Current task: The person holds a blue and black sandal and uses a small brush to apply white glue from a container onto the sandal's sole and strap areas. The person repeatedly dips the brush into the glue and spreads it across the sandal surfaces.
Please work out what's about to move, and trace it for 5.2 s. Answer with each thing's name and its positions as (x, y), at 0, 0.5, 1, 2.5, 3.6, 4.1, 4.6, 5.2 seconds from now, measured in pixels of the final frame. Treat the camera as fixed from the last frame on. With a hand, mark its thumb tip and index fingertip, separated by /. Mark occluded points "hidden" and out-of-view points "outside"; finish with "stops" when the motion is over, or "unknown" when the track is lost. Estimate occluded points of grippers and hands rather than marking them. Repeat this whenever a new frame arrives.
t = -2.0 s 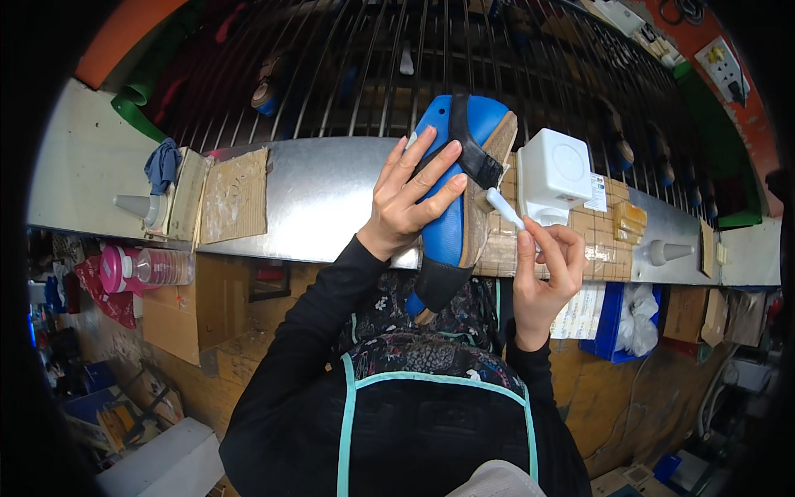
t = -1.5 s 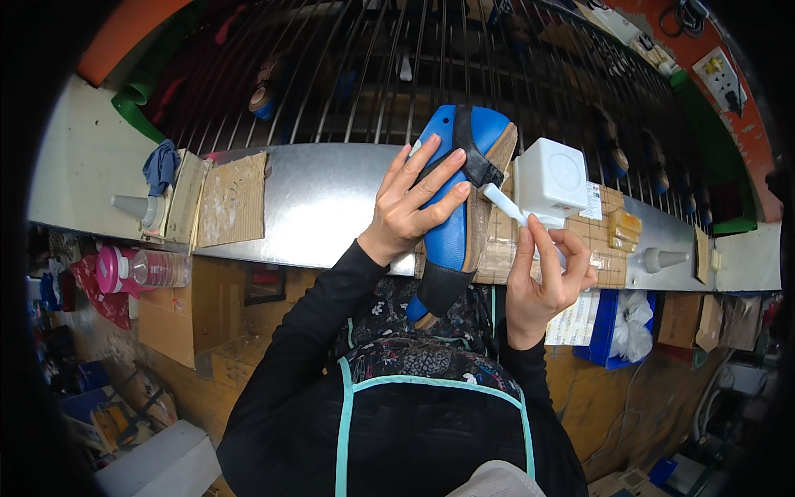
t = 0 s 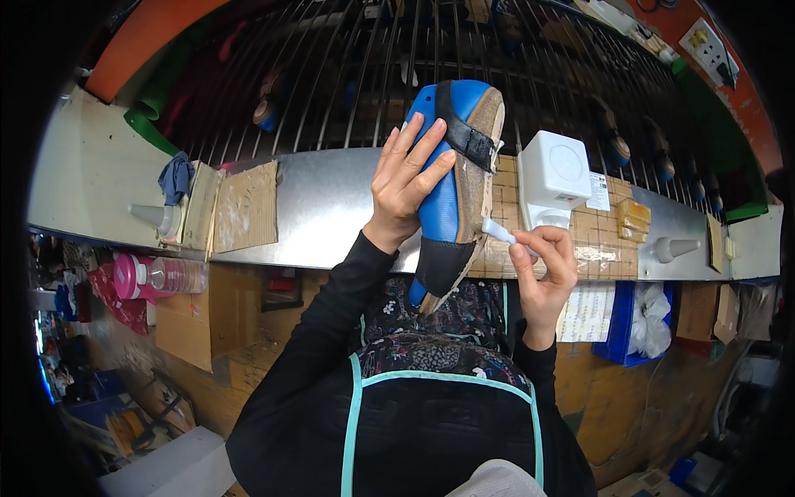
blue and black sandal: (456, 194) (447, 185) (446, 175) (442, 163) (443, 167) (448, 158) (457, 169) (468, 181)
small white glue brush: (507, 236) (497, 245) (511, 194) (494, 237) (497, 239) (500, 223) (498, 190) (500, 172)
left hand: (455, 176)/(458, 154) (451, 168)/(441, 144) (454, 161)/(422, 138) (448, 153)/(423, 123) (441, 151)/(423, 118) (441, 152)/(427, 118) (445, 171)/(436, 139) (443, 235)/(456, 201)
right hand: (511, 244)/(516, 230) (506, 247)/(512, 233) (520, 217)/(519, 207) (499, 248)/(505, 233) (504, 244)/(509, 230) (503, 234)/(507, 217) (503, 200)/(505, 183) (506, 182)/(508, 164)

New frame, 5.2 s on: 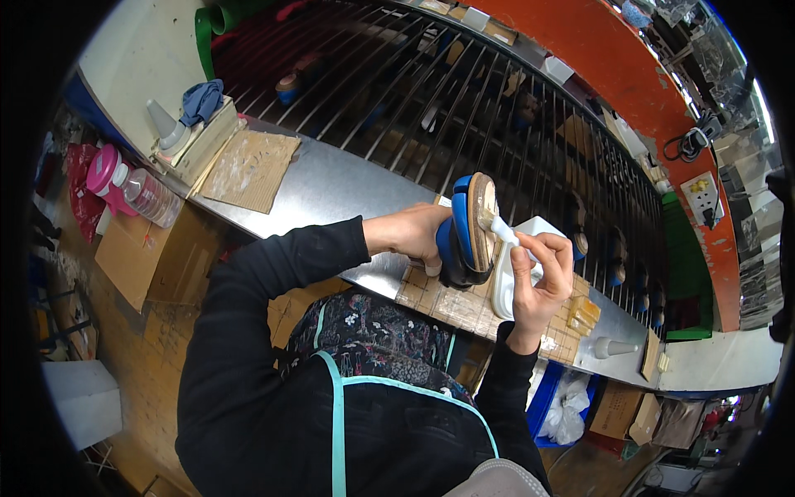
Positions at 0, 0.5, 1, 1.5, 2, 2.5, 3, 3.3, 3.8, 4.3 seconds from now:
blue and black sandal: (468, 234) (456, 260) (450, 282) (445, 292) (440, 299) (416, 255) (399, 237) (396, 238) (454, 273) (453, 273)
small white glue brush: (509, 236) (501, 253) (494, 269) (494, 273) (477, 253) (519, 316) (521, 309) (516, 319) (513, 289) (481, 267)
left hand: (430, 271)/(451, 246) (420, 310)/(449, 278) (419, 330)/(450, 308) (413, 336)/(445, 320) (404, 340)/(440, 321) (386, 271)/(427, 227) (380, 188)/(444, 224) (368, 185)/(426, 226) (446, 230)/(466, 254) (448, 254)/(453, 249)
right hand: (510, 246)/(519, 233) (499, 260)/(507, 247) (491, 273)/(497, 261) (497, 275)/(504, 261) (483, 256)/(486, 245) (525, 327)/(527, 327) (527, 316)/(530, 317) (528, 322)/(524, 326) (518, 302)/(530, 297) (485, 282)/(493, 274)

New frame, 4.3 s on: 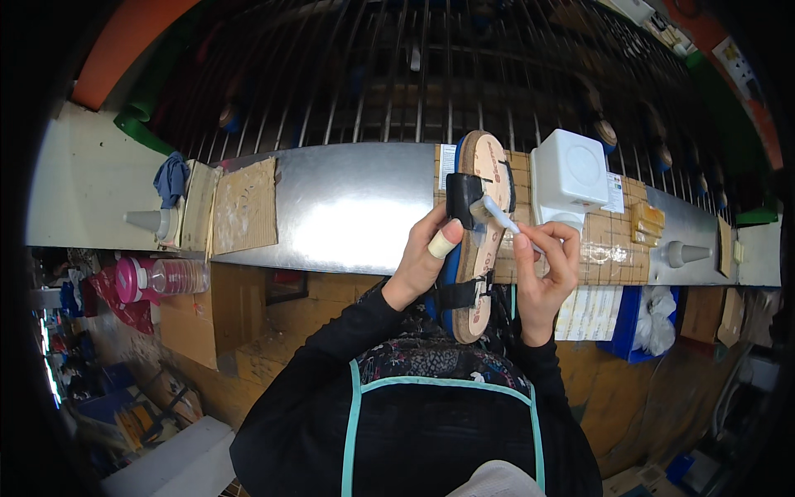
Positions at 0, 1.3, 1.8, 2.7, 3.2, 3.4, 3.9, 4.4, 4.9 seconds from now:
blue and black sandal: (476, 236) (481, 234) (473, 233) (461, 231) (465, 226) (465, 222) (465, 215) (466, 208) (466, 209)
small white glue brush: (504, 220) (528, 211) (523, 215) (504, 211) (502, 232) (501, 238) (500, 254) (503, 268) (503, 263)
left hand: (457, 223)/(471, 205) (470, 208)/(485, 202) (451, 184)/(488, 194) (446, 194)/(463, 205) (449, 189)/(463, 203) (448, 184)/(466, 195) (448, 171)/(465, 182) stops
right hand: (515, 236)/(522, 224) (538, 220)/(546, 206) (532, 228)/(538, 216) (516, 234)/(527, 220) (510, 247)/(521, 233) (509, 253)/(518, 239) (507, 266)/(516, 253) (515, 272)/(523, 258) (515, 271)/(522, 258)

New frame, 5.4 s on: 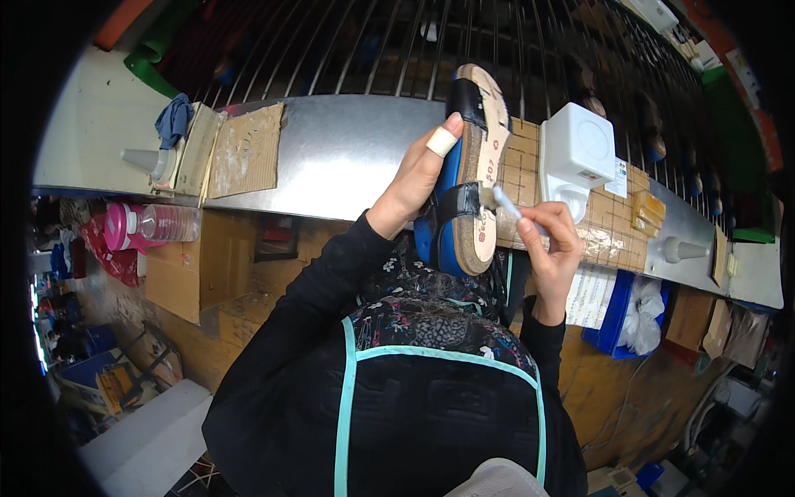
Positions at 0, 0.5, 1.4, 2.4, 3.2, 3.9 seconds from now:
blue and black sandal: (471, 168) (457, 162) (460, 159) (477, 198) (475, 269) (474, 159)
small white glue brush: (509, 207) (502, 230) (505, 227) (514, 218) (496, 250) (489, 199)
left hand: (455, 113)/(478, 130) (451, 123)/(449, 137) (456, 109)/(458, 128) (473, 142)/(501, 156) (494, 209)/(522, 281) (442, 100)/(491, 118)
right hand: (518, 221)/(521, 210) (510, 245)/(518, 233) (513, 238)/(519, 224) (524, 225)/(528, 208) (518, 238)/(507, 219) (505, 221)/(513, 203)

